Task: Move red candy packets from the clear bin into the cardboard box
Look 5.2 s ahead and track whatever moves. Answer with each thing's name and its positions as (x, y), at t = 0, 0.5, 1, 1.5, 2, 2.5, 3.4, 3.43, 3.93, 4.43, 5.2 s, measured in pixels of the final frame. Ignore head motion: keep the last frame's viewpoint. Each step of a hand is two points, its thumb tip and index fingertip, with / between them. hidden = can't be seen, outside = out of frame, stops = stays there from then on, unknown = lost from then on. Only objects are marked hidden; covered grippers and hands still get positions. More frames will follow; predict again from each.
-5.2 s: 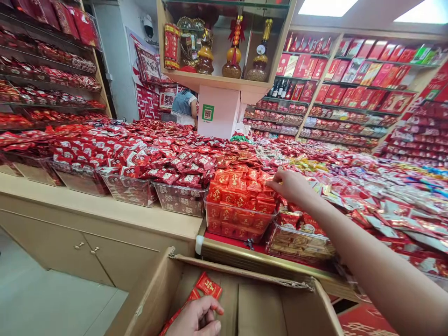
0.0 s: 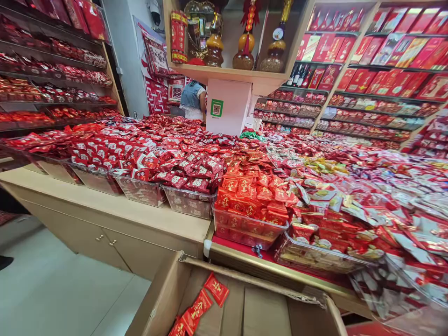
red candy packet with gold print: hidden hidden (236, 334) (254, 298) (258, 285) (254, 276) (270, 254) (279, 243) (264, 157) (243, 161) hidden

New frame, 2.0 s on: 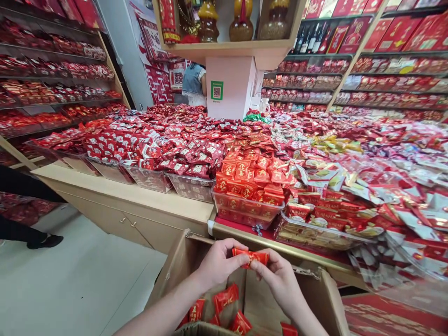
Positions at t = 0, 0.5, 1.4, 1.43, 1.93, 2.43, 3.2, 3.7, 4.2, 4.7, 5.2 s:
red candy packet with gold print: (251, 258) (246, 250) (259, 231) (267, 221) (261, 141) (241, 146) hidden hidden hidden hidden hidden
red candy packet with gold print: hidden hidden hidden hidden hidden hidden hidden hidden (221, 285) (240, 246) (236, 258)
left hand: (249, 255)/(248, 250) (243, 240)/(245, 245) (237, 245)/(243, 237) (234, 244)/(239, 234) (219, 151)/(225, 142) (240, 155)/(242, 147) (227, 175)/(235, 173) unknown
right hand: (253, 261)/(254, 262) (262, 266)/(259, 232) (270, 231)/(270, 227) (276, 226)/(276, 220) (261, 137)/(265, 134) (244, 150)/(245, 149) (269, 199)/(269, 205) unknown

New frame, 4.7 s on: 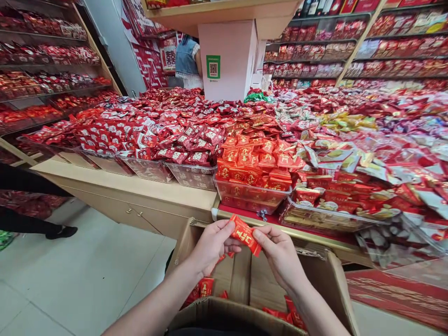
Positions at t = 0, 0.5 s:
red candy packet with gold print: (245, 234) (241, 246)
left hand: (236, 225)/(241, 230) (241, 241)/(231, 212)
right hand: (256, 234)/(255, 233) (255, 249)/(252, 240)

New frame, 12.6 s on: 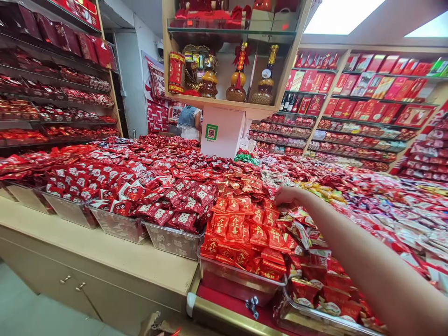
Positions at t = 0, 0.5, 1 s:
right hand: (274, 205)/(276, 203) (272, 202)/(276, 203) (224, 283)/(219, 277)

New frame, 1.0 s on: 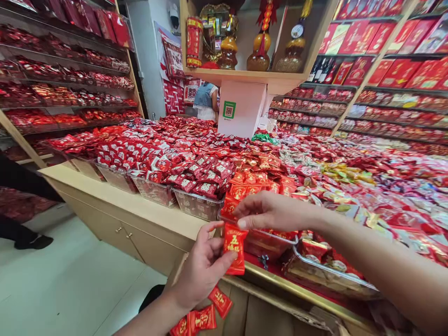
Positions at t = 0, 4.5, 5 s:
right hand: (241, 224)/(236, 223) (268, 173)/(275, 177) unknown

